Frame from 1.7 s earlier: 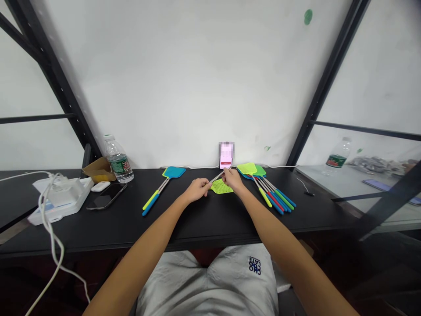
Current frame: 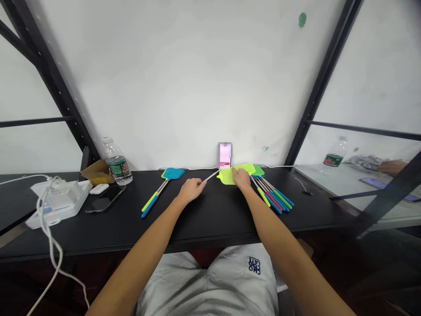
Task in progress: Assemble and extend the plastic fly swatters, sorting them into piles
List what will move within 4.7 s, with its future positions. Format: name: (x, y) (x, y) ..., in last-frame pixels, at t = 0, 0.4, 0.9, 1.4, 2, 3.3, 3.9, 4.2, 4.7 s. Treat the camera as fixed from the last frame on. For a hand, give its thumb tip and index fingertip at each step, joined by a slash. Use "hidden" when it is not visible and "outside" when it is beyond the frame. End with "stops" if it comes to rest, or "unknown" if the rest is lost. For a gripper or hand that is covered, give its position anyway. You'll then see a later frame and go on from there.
lime green swatter head: (227, 176) (235, 173) (235, 173) (234, 175) (233, 175) (232, 178) (231, 177) (232, 176) (233, 158)
telescopic handle with lime grip: (208, 178) (210, 180) (210, 182) (211, 184) (211, 185) (211, 187) (211, 186) (211, 186) (211, 176)
right hand: (234, 168)/(236, 174) (244, 165)/(242, 172) (244, 165)/(242, 171) (242, 165)/(241, 172) (239, 165)/(239, 173) stops

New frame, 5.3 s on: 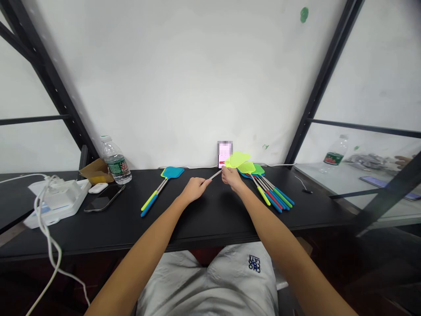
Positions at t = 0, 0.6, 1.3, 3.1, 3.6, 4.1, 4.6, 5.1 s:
lime green swatter head: (237, 160) (246, 160) (251, 161) (243, 162) (241, 156) (232, 145) (233, 154) (230, 149)
right hand: (220, 167)/(227, 173) (229, 165)/(235, 170) (236, 166)/(241, 169) (230, 165)/(227, 173) (220, 167)/(219, 177) (211, 173)/(213, 180) (220, 167)/(220, 175) (217, 168)/(218, 176)

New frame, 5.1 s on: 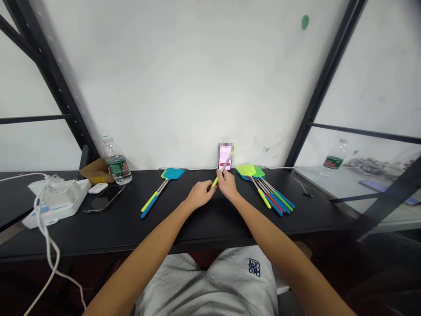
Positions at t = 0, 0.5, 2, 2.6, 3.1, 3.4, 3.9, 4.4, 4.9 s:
lime green swatter head: (232, 151) (263, 132) (254, 169) stops
telescopic handle with lime grip: (220, 175) (244, 167) (268, 184) (273, 191) stops
blue swatter head: (174, 174) (174, 174) (174, 174) (174, 174) (174, 174) (178, 174) (186, 174) (193, 176) (211, 180)
telescopic handle with blue grip: (155, 198) (155, 198) (155, 198) (155, 198) (155, 198) (153, 202) (157, 204) (156, 211) (202, 189)
left hand: (216, 187)/(211, 193) (215, 188)/(211, 193) (213, 188)/(210, 193) (198, 183)/(196, 183) (167, 181)/(164, 179) (169, 184)/(166, 181) (176, 184)/(174, 182) (185, 186)/(183, 185) (202, 190)/(202, 190)
right hand: (219, 170)/(220, 178) (241, 165)/(240, 169) (268, 183)/(272, 187) (248, 174)/(250, 177) (209, 181)/(210, 184) (214, 179)/(214, 185) (213, 181)/(213, 186) (213, 181)/(213, 186) (221, 173)/(221, 176)

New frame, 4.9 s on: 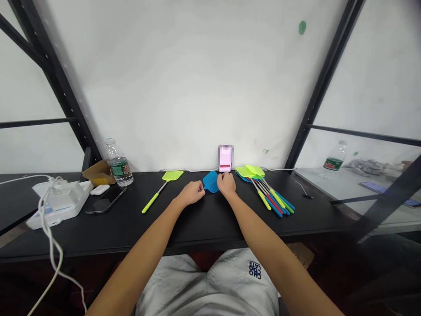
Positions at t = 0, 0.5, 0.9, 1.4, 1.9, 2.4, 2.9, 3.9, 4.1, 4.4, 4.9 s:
blue swatter head: (211, 182) (212, 182) (212, 182) (214, 182) (215, 182) (215, 182) (215, 182) (218, 187) stops
left hand: (202, 192)/(202, 192) (205, 192)/(203, 197) (205, 191)/(203, 197) (207, 191)/(203, 198) stops
right hand: (221, 174)/(221, 177) (220, 175)/(220, 177) (219, 175)/(220, 178) (222, 174)/(221, 178) (223, 173)/(221, 178) (223, 174)/(221, 179) (223, 174)/(221, 179) (221, 173)/(221, 177) (207, 179)/(210, 187) stops

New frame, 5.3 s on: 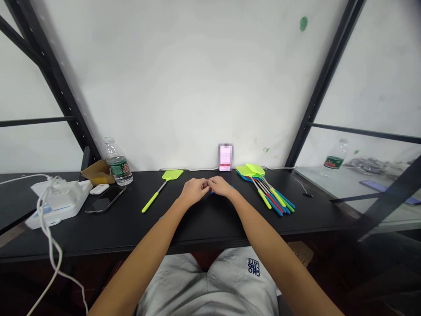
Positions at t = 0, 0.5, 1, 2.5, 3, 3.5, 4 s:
blue swatter head: (230, 187) (230, 187) (230, 187) (230, 187) (230, 187) (230, 187) (219, 188)
right hand: (208, 181)/(211, 190) (214, 174)/(216, 183) (217, 169)/(218, 179) unknown

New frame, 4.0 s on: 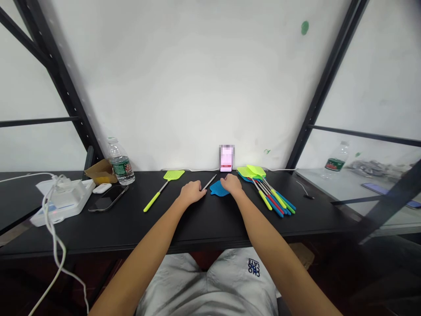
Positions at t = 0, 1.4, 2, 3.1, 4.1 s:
left hand: (205, 191)/(200, 191) (205, 183)/(199, 188) (201, 186)/(195, 187) (203, 191)/(200, 191) (200, 176)/(199, 179)

